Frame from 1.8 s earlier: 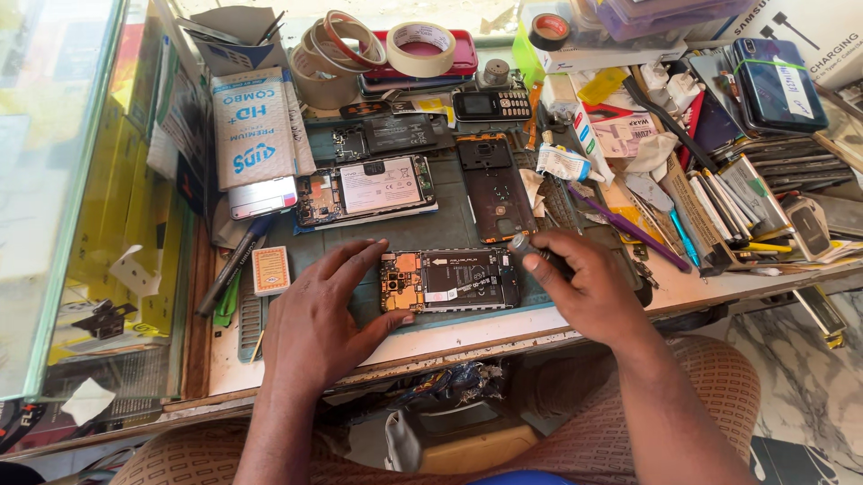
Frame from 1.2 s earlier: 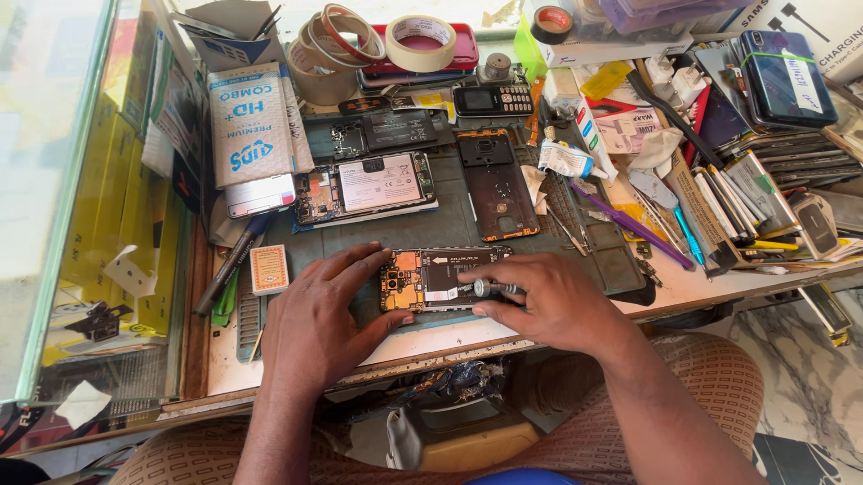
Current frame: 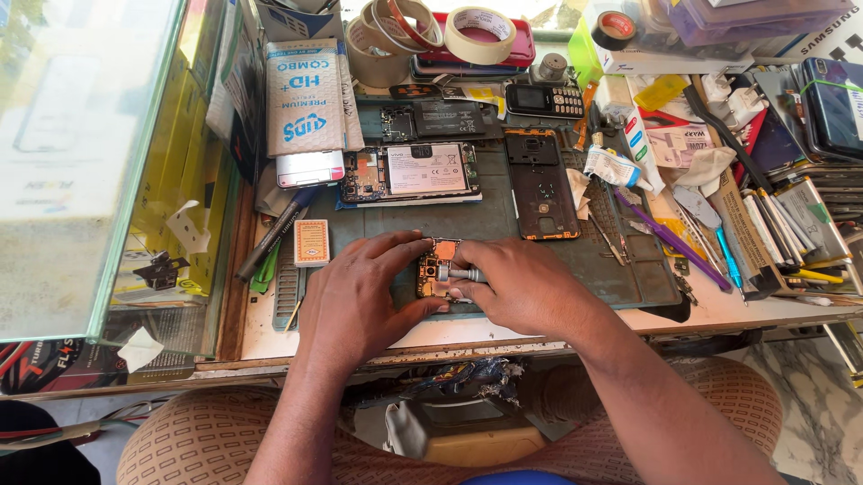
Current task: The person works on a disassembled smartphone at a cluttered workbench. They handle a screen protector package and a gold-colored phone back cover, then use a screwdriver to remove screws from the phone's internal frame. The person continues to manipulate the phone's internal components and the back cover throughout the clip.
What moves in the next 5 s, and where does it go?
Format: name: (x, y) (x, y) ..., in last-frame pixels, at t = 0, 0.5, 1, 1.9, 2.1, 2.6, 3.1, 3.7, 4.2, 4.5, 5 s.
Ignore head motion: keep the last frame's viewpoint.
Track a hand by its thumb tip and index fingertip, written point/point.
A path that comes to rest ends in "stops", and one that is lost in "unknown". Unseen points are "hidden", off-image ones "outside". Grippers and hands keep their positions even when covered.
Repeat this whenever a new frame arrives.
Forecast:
dark screwdriver with silver cap: (461, 273) (519, 276) (604, 268) (626, 282) (613, 280) (592, 266) (596, 267) (595, 272) (581, 272) stops
right hand: (451, 289)/(461, 264) (498, 303)/(498, 275) (561, 279)/(563, 262) (584, 288)/(593, 273) (576, 285)/(576, 265) (572, 273)/(580, 257) (579, 272)/(590, 257) (579, 276)/(588, 264) (573, 276)/(579, 261) stops

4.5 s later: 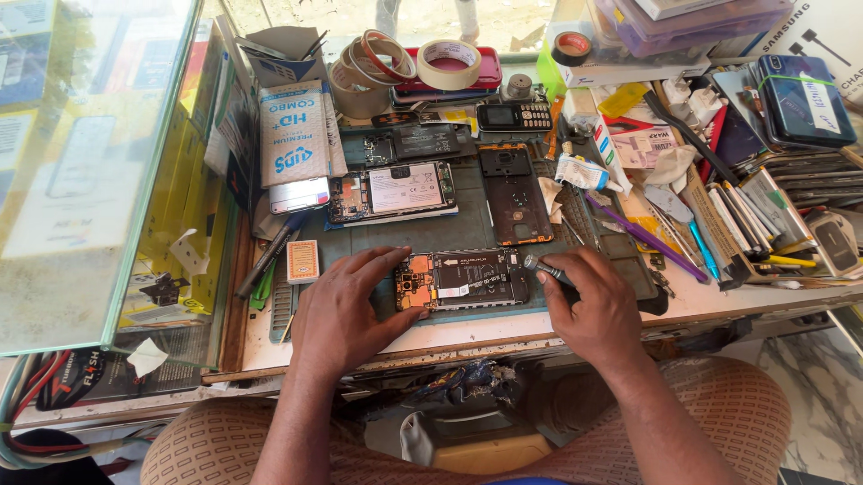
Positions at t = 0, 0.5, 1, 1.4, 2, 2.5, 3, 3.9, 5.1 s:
dark screwdriver with silver cap: (552, 272) (554, 271) (583, 265) (571, 202) (561, 169) (553, 165) (552, 166) (557, 172) (551, 179)
right hand: (544, 276)/(549, 260) (545, 276)/(551, 260) (578, 270)/(572, 250) (564, 213)/(565, 193) (550, 183)/(564, 164) (547, 170)/(560, 165) (547, 176)/(557, 168) (555, 169)/(567, 167) (743, 310)/(755, 315)

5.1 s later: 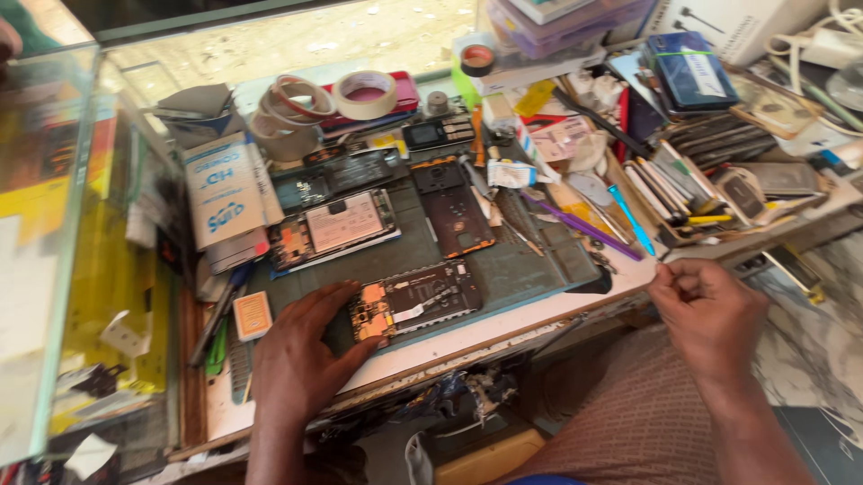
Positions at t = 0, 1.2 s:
left hand: (378, 344)/(352, 286) (362, 347)/(334, 287)
right hand: (659, 268)/(670, 269) (223, 193)/(236, 194)

